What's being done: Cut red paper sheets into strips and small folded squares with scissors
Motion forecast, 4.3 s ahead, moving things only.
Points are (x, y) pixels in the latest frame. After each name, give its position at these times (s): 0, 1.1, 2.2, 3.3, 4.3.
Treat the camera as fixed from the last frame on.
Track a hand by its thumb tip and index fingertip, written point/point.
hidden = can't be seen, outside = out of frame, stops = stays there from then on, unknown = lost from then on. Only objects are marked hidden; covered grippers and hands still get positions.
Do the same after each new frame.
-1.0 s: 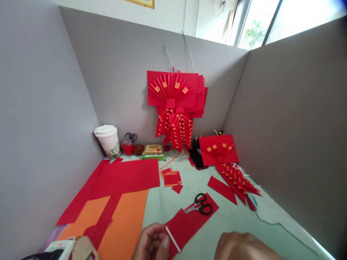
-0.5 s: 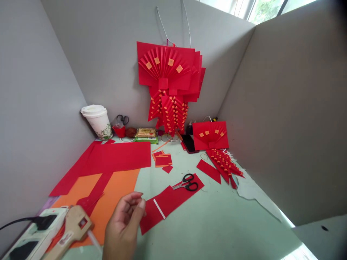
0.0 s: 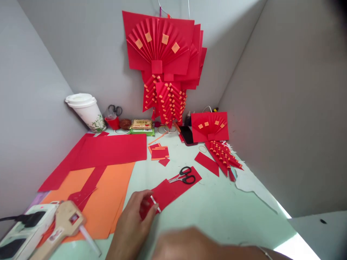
red paper square with white stripe: (163, 196) (165, 187) (161, 197) (164, 199) (165, 204)
left hand: (155, 202)/(152, 196) (146, 192)/(143, 190) (150, 192)/(153, 198) (150, 197)/(151, 201) (152, 196)/(157, 206)
right hand: (160, 244)/(149, 237) (170, 184)/(174, 188) (164, 195)/(169, 198) (172, 187)/(176, 200) (167, 227)/(165, 178)

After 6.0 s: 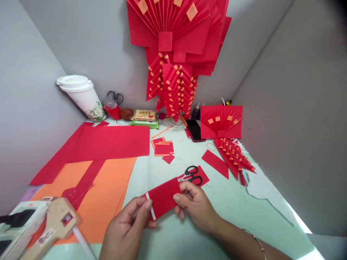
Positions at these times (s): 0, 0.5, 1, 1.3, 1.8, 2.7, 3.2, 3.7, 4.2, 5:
red paper square with white stripe: (164, 198) (165, 198) (166, 196) (166, 197) (162, 203) (149, 196) (144, 195) (137, 192) (130, 189) (137, 189)
black-handled scissors: (189, 176) (189, 176) (189, 176) (189, 176) (189, 176) (189, 176) (185, 178) (183, 181) (177, 199) (171, 204)
left hand: (152, 201)/(152, 209) (152, 200)/(154, 211) (152, 199)/(160, 196) (152, 200)/(159, 198) (155, 200)/(164, 201) (150, 194)/(153, 197) (143, 192)/(142, 203) (136, 189)/(135, 200) (132, 190)/(127, 204) (138, 188)/(134, 203)
right hand: (174, 194)/(178, 198) (172, 195)/(177, 199) (174, 192)/(177, 197) (173, 192)/(177, 197) (170, 198)/(178, 202) (181, 186)/(178, 181) (200, 183)/(183, 175) (192, 190)/(182, 177) (178, 212)/(167, 191) (174, 220)/(162, 201)

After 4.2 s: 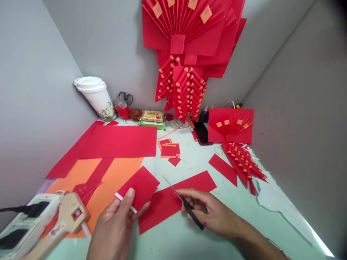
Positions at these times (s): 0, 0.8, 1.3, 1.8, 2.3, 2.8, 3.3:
red paper square with white stripe: (138, 189) (144, 190) (144, 190) (144, 190) (143, 190) (143, 191) (147, 192)
black-handled scissors: (185, 204) (178, 208) stops
left hand: (140, 190)/(134, 203) (145, 189)/(141, 204) (146, 189)/(139, 203) (146, 190)/(140, 203) (146, 191)/(140, 202) (145, 190)/(139, 203) (148, 191)/(149, 193)
right hand: (184, 216)/(173, 194) (179, 224)/(168, 203) (180, 223)/(168, 203) stops

